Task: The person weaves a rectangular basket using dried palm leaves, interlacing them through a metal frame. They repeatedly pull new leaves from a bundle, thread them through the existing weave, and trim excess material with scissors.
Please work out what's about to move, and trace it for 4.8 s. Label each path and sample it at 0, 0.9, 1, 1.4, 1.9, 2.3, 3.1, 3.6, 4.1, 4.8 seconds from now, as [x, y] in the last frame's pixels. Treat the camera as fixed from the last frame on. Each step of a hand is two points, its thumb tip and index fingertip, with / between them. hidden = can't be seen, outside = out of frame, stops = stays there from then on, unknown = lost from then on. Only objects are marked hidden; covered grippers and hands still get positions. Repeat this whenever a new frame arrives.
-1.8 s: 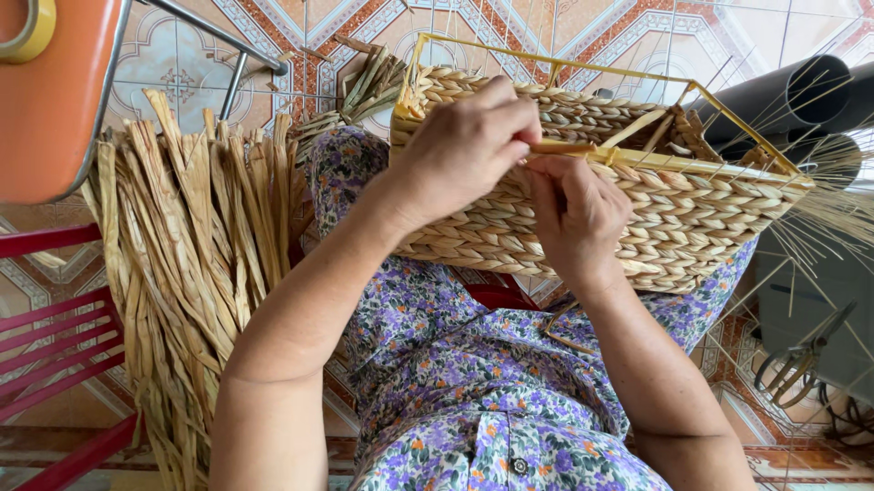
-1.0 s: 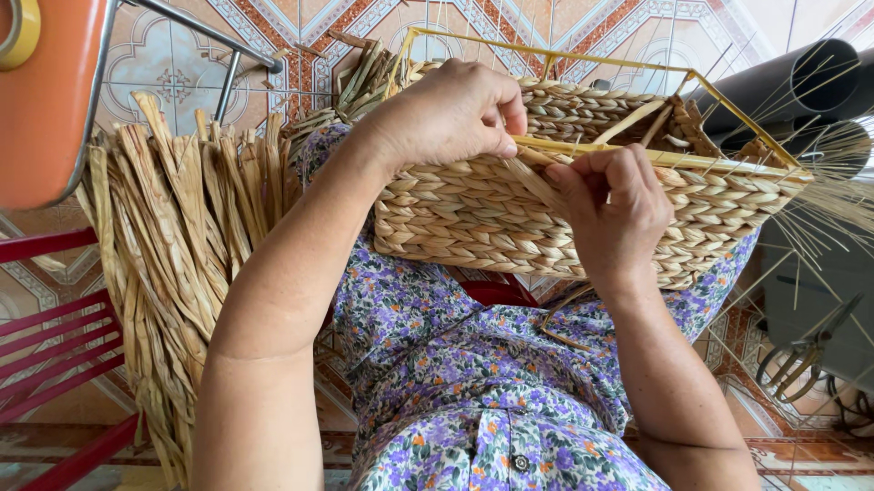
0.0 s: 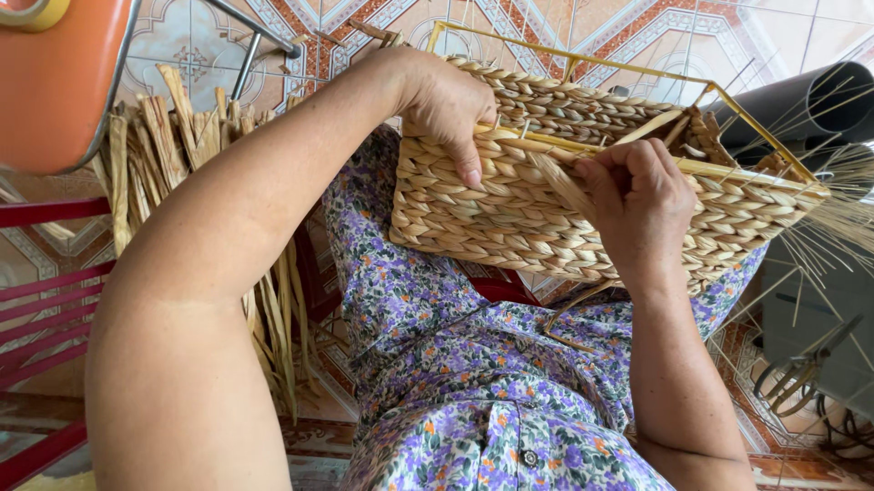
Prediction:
woven basket on yellow metal frame: [594, 177] [567, 178] [545, 176] stops
large bundle of dried leaves: [171, 157] [171, 157] [171, 157] [171, 157] [82, 318] [109, 306] [108, 314] [144, 303] [153, 294] [133, 316]
left hand: [470, 190]/[472, 156] [432, 161]/[421, 145] [324, 164]/[321, 158] [258, 199]/[242, 203] [239, 198]/[225, 200] [301, 230]/[284, 228] [126, 238]/[118, 245] [261, 240]/[251, 229] [142, 249]/[145, 245] [188, 231]/[192, 213]
right hand: [585, 160]/[608, 166] [638, 193]/[636, 191] [637, 225]/[631, 224] [673, 242]/[671, 241] [660, 245]/[660, 239] [658, 242]/[658, 237] [653, 240]/[652, 236] [655, 241]/[653, 237] [647, 240]/[645, 235] [642, 234]/[637, 221]

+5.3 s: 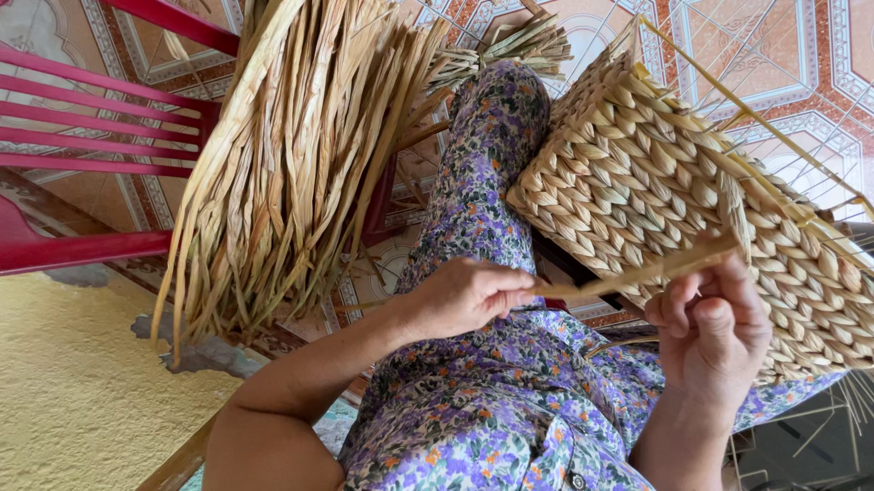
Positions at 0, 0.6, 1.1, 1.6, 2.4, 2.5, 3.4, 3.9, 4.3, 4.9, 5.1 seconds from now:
large bundle of dried leaves: [289, 161] [285, 160] [302, 150] [298, 147] [283, 166] [283, 166] [279, 161] [273, 168] [259, 162] [264, 149] [264, 148]
dried leaf strip: [587, 289] [586, 292] [571, 290] [546, 270] hidden hidden hidden hidden hidden hidden hidden
left hand: [528, 300]/[533, 294] [363, 159]/[345, 118] [308, 144]/[292, 128] [273, 89]/[237, 40] [237, 164]/[244, 154] [154, 70]/[152, 43] [375, 104]/[376, 105] [367, 104]/[359, 75] [375, 128]/[339, 72] [378, 88]/[391, 49] [370, 33]/[365, 4]
right hand: [722, 308]/[713, 259] [716, 288]/[708, 282] [721, 286]/[708, 282] [685, 263]/[673, 261] [643, 221]/[628, 198] [634, 225]/[621, 212] [563, 236]/[551, 225] [555, 237]/[542, 226] [552, 238]/[538, 227] [541, 237]/[529, 226] [539, 238]/[526, 227]

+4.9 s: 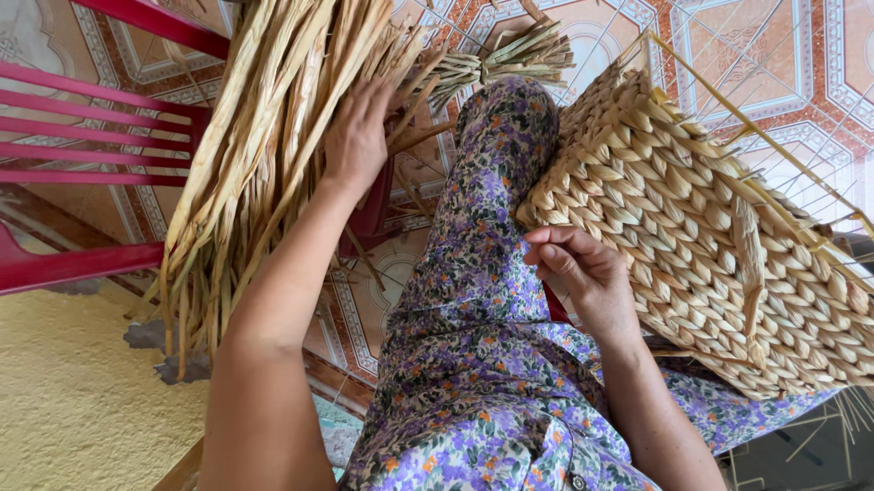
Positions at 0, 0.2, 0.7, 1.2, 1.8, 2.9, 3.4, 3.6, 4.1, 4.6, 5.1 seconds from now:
woven basket on yellow metal frame: [699, 235] [699, 235] [699, 235] [699, 235] [699, 235] [699, 235] [699, 235] [699, 235] [714, 245] stops
dried leaf strip: hidden hidden [364, 10] [353, 39] [524, 116] [798, 463] [773, 448] [772, 446] [848, 405] [848, 379] [847, 375]
left hand: [383, 96]/[397, 57] [376, 39]/[371, 10] [382, 26]/[350, 17] [389, 36]/[389, 50] [363, 136]/[380, 87] [363, 163]/[355, 128] [352, 154]/[353, 144] [405, 157]/[409, 141] [728, 208]/[752, 185] [716, 223]/[736, 215] [713, 231]/[734, 225]
right hand: [548, 251]/[535, 239] [546, 252]/[532, 240] [531, 250]/[517, 240] [467, 158]/[484, 97] [653, 131]/[636, 119] [827, 375]/[819, 371] [838, 355]/[829, 351] [833, 358]/[835, 358] [769, 269]/[788, 264] [756, 232]/[773, 223] [736, 221]/[758, 216]

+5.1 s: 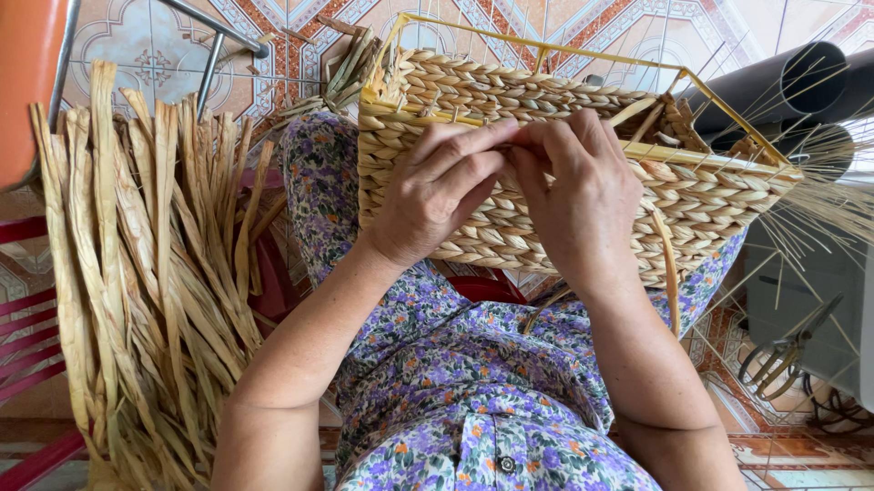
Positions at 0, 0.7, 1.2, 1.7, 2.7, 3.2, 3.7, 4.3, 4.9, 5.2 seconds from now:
dried leaf strip: [665, 243] [641, 321] [588, 135] [559, 271] [603, 332] [688, 174] [676, 193] [545, 258] [670, 193] [690, 245]
left hand: [501, 170]/[503, 160] [531, 163]/[528, 158] [526, 135]/[519, 128] [528, 136]/[538, 144] [537, 135]/[539, 128] [555, 132]/[543, 134] [554, 135]/[549, 127] [555, 145]/[559, 134] [571, 143]/[570, 133] [569, 165]/[577, 149]
right hand: [516, 151]/[528, 137] [587, 196]/[589, 187] [541, 158]/[551, 157] [629, 179]/[630, 170] [555, 189]/[566, 165] [599, 235]/[595, 206] [557, 164]/[567, 155] [600, 181]/[626, 183] [554, 244]/[566, 233] [697, 225]/[695, 203]

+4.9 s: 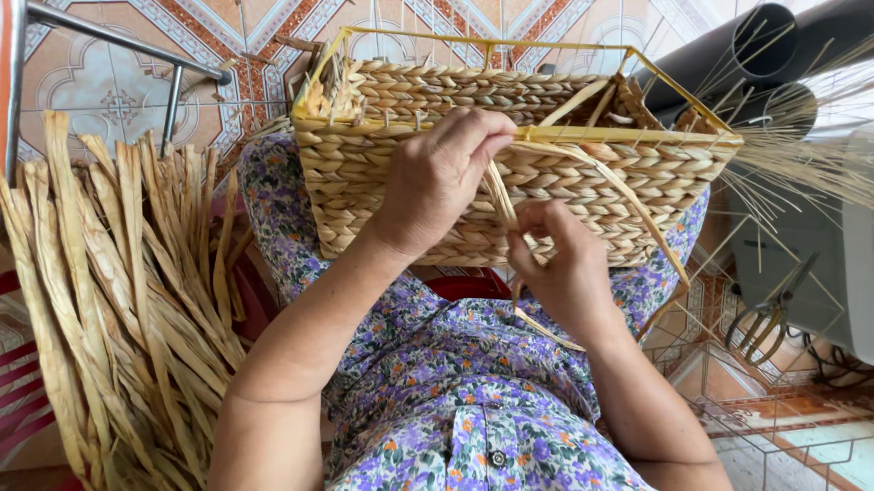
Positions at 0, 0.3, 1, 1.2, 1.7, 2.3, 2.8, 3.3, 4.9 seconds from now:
woven basket on yellow metal frame: [505, 157] [505, 154] [506, 150] [506, 149] [502, 145] [507, 142] [505, 138] stops
dried leaf strip: [608, 175] [634, 222] [740, 235] [681, 236] [669, 227] [556, 261] [637, 248] [594, 265] [526, 229]
left hand: [507, 138]/[504, 129] [513, 158]/[516, 142] [489, 161]/[507, 150] [498, 168]/[512, 151] [495, 182]/[512, 156] [491, 187]/[503, 164] [492, 183]/[501, 160] stops
right hand: [511, 236]/[520, 224] [640, 201]/[634, 181] [687, 148]/[689, 144] [583, 150]/[590, 140] [541, 150]/[545, 140] [530, 168]/[524, 145] [529, 135]/[514, 114] [517, 145]/[518, 126] [526, 46]/[522, 43]

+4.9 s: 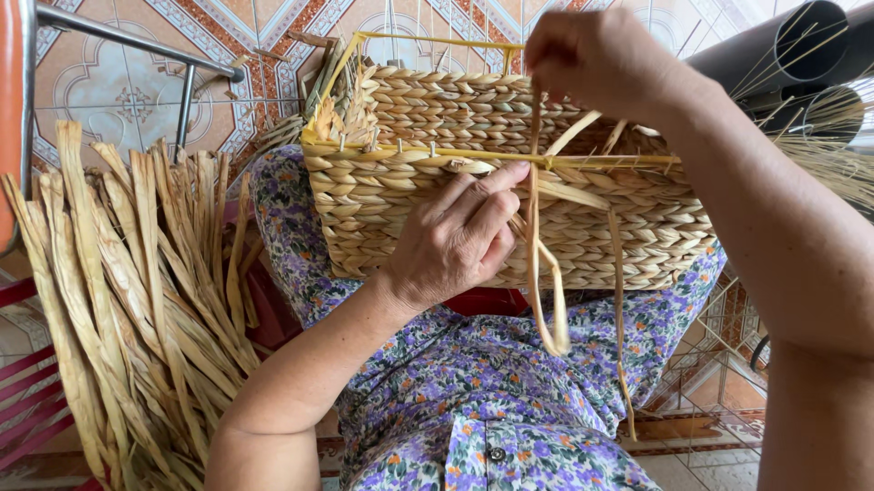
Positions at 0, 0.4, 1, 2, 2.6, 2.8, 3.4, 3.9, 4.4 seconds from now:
dried leaf strip: [535, 259] [554, 186] [554, 120] [557, 149] [522, 161] [529, 164] [522, 172] [513, 170] [534, 145]
left hand: [501, 212]/[507, 201] [507, 208]/[509, 199] [501, 193]/[524, 169] [501, 169]/[493, 151] [498, 169]/[490, 174] [495, 184]/[484, 184] [501, 164]/[498, 170] [502, 181]/[496, 173] [505, 175]/[500, 162]

